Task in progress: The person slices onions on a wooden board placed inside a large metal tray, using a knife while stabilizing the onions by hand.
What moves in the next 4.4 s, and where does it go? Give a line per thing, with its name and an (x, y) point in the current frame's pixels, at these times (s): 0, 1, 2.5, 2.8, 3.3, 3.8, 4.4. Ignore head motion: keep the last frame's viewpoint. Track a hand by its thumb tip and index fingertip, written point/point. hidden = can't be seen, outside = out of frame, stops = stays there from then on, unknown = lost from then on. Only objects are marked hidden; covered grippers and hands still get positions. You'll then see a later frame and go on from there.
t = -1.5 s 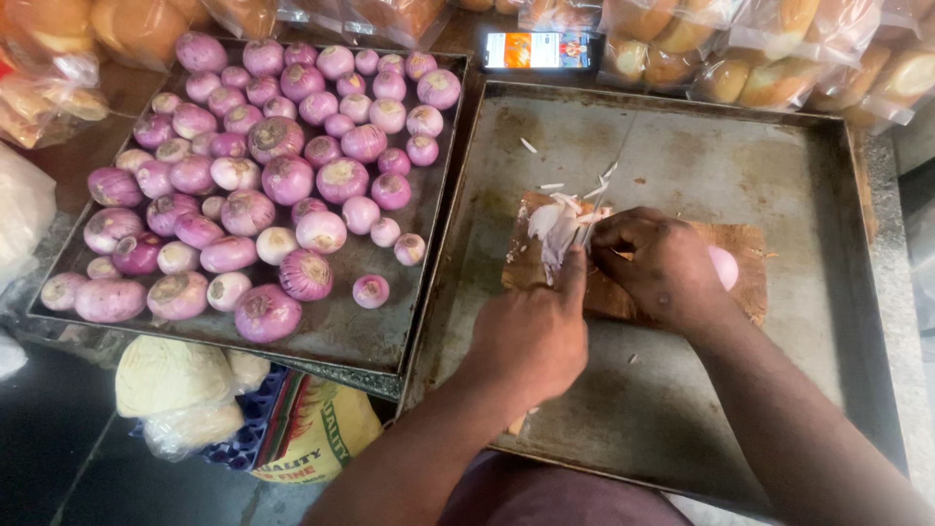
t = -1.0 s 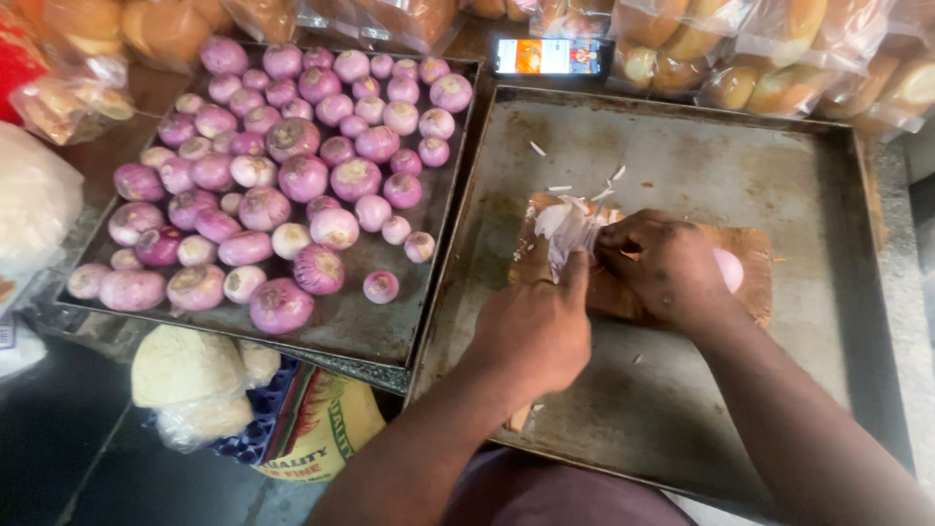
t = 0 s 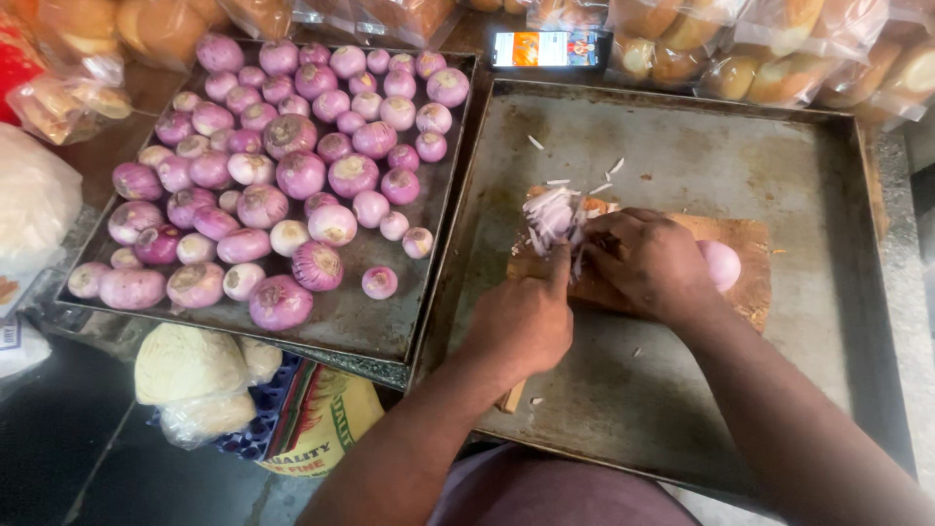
long knife with wooden handle: (570, 241) (576, 236) (546, 211) (552, 198) (538, 184) (572, 221) (568, 219)
left hand: (557, 307)/(559, 234) (561, 293)/(562, 232) (539, 286)/(527, 223) (538, 278)/(532, 222) (530, 268)/(521, 212) (553, 295)/(555, 236) (537, 284)/(550, 226)
right hand: (598, 254)/(594, 229) (609, 253)/(597, 234) (612, 248)/(595, 228) (580, 241)/(571, 200) (583, 245)/(568, 219) (594, 265)/(585, 232) (614, 262)/(589, 237)

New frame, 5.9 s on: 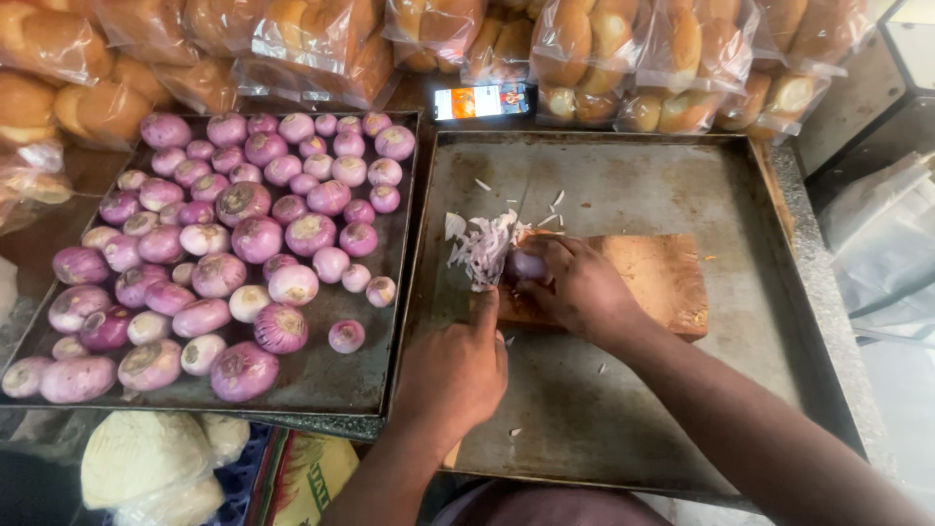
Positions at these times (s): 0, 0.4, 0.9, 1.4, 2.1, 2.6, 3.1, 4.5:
long knife with wooden handle: (498, 275) (507, 270) (512, 268) (516, 266) (518, 266) (519, 264) (522, 267) (523, 271)
left hand: (498, 342)/(485, 290) (502, 346)/(492, 288) (503, 345)/(496, 283) (514, 339)/(504, 280) (516, 335)/(503, 280) (516, 335)/(501, 279) (520, 333)/(508, 276) (522, 332)/(509, 271)
right hand: (535, 284)/(534, 246) (540, 285)/(531, 261) (548, 281)/(537, 257) (535, 278)/(534, 262) (538, 281)/(543, 261) (533, 295)/(541, 255) (542, 278)/(541, 260) (547, 281)/(553, 261)

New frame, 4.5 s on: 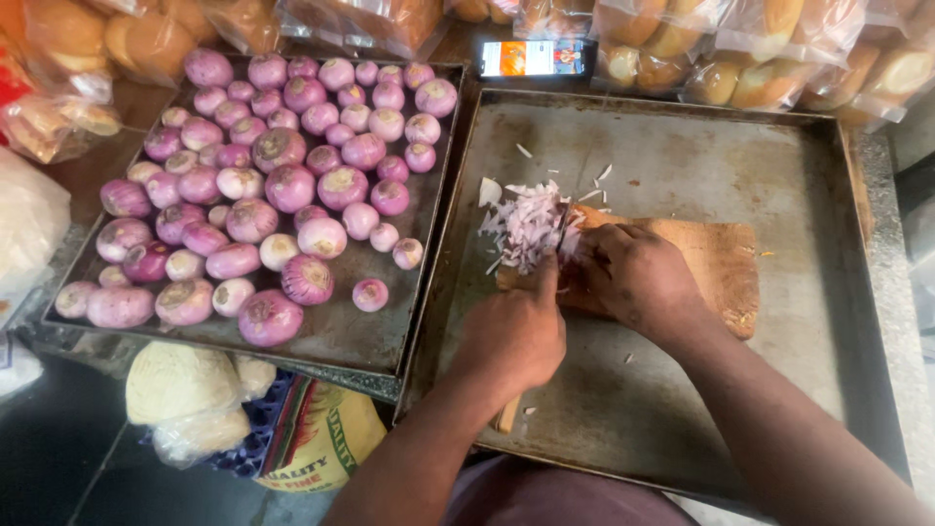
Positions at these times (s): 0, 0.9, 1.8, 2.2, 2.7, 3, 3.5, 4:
long knife with wooden handle: (558, 248) (564, 247) (575, 241) (571, 251) (572, 244) stops
right hand: (583, 261)/(592, 241) (590, 260)/(595, 244) (589, 269)/(594, 243) (589, 262)/(594, 242) (591, 271)/(594, 252) (586, 274)/(595, 248) (597, 274)/(591, 248) (608, 274)/(590, 256)

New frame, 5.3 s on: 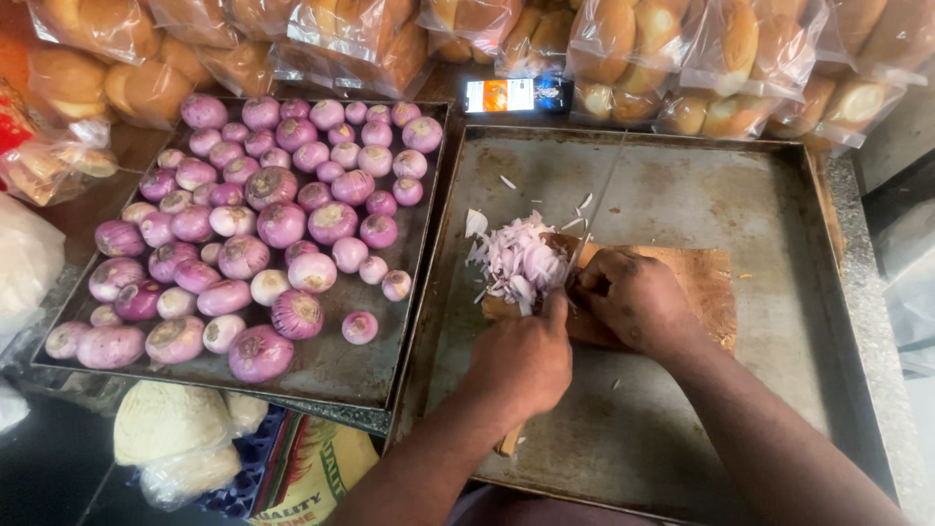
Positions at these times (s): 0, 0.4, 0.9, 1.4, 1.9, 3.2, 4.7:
long knife with wooden handle: (567, 278) (567, 279) (563, 282) (557, 285) (454, 281) (291, 263) (523, 274)
peeled pink onion half: (577, 279) (578, 278) (575, 280) (571, 281) (554, 271) hidden hidden
small peeled onion: (373, 270) (373, 270) (373, 270) (373, 270) (373, 270) (373, 270) (548, 279)
left hand: (556, 341)/(553, 289) (550, 345)/(551, 294) (557, 341)/(552, 295) (551, 348)/(546, 297) (465, 387)/(446, 338) (357, 360)/(337, 330) (514, 370)/(505, 305)
right hand: (590, 293)/(594, 282) (594, 293)/(594, 281) (588, 291)/(592, 279) (585, 296)/(592, 286) (579, 286)/(588, 275) (402, 306)/(399, 273) (567, 287)/(567, 269)

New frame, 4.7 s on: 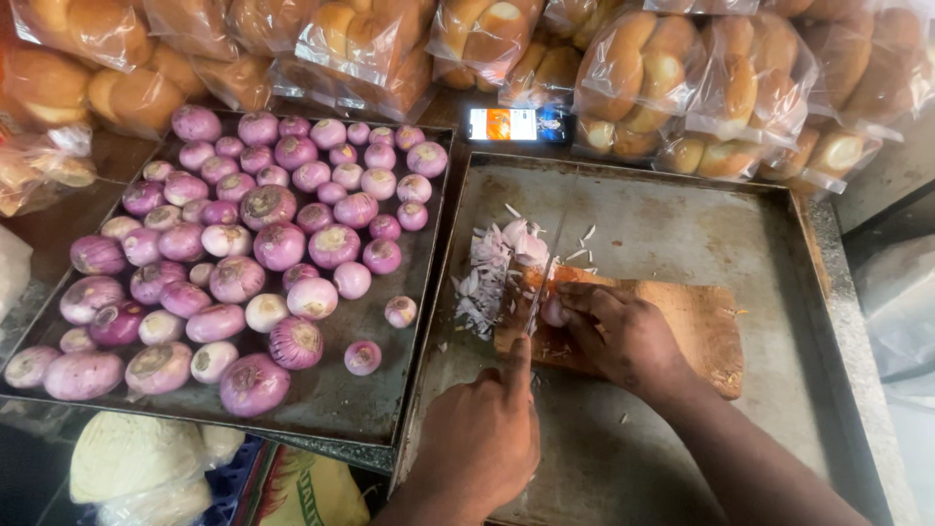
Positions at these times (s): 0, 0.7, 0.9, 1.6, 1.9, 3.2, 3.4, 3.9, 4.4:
long knife with wooden handle: (535, 307) (543, 294) (548, 286) (547, 297) (548, 295) (549, 278) (552, 292) (553, 299) (561, 292)
left hand: (524, 408)/(515, 338) (538, 374)/(527, 314) (544, 362)/(531, 305) (540, 392)/(527, 331) (545, 364)/(537, 305) (545, 364)/(532, 301) (548, 378)/(533, 317) (550, 376)/(539, 314) (552, 378)/(540, 313)

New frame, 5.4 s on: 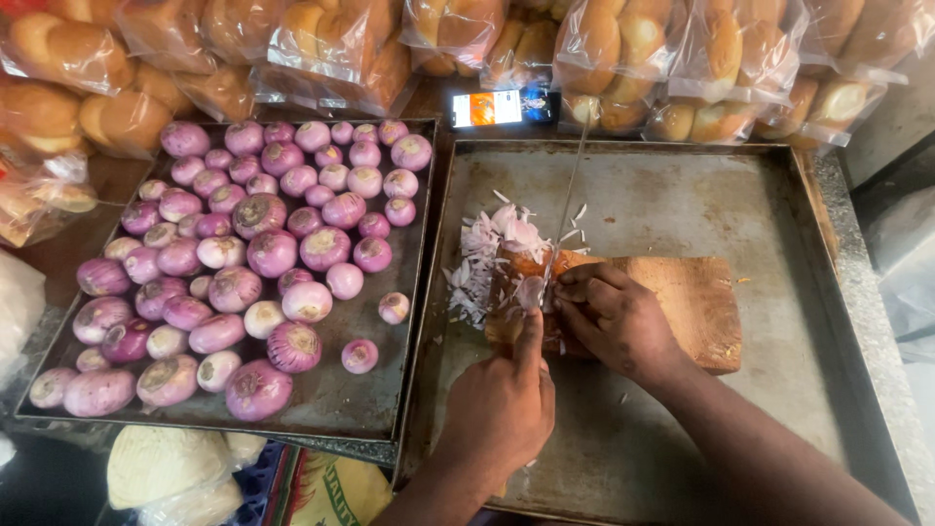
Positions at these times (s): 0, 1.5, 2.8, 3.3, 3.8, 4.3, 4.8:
long knife with wooden handle: (545, 289) (546, 290) (542, 317) (552, 290) stops
left hand: (541, 378)/(526, 311) (544, 376)/(530, 315) (537, 403)/(523, 334) (552, 371)/(539, 312) (548, 370)/(534, 311) (548, 377)/(536, 317) (550, 375)/(539, 318)

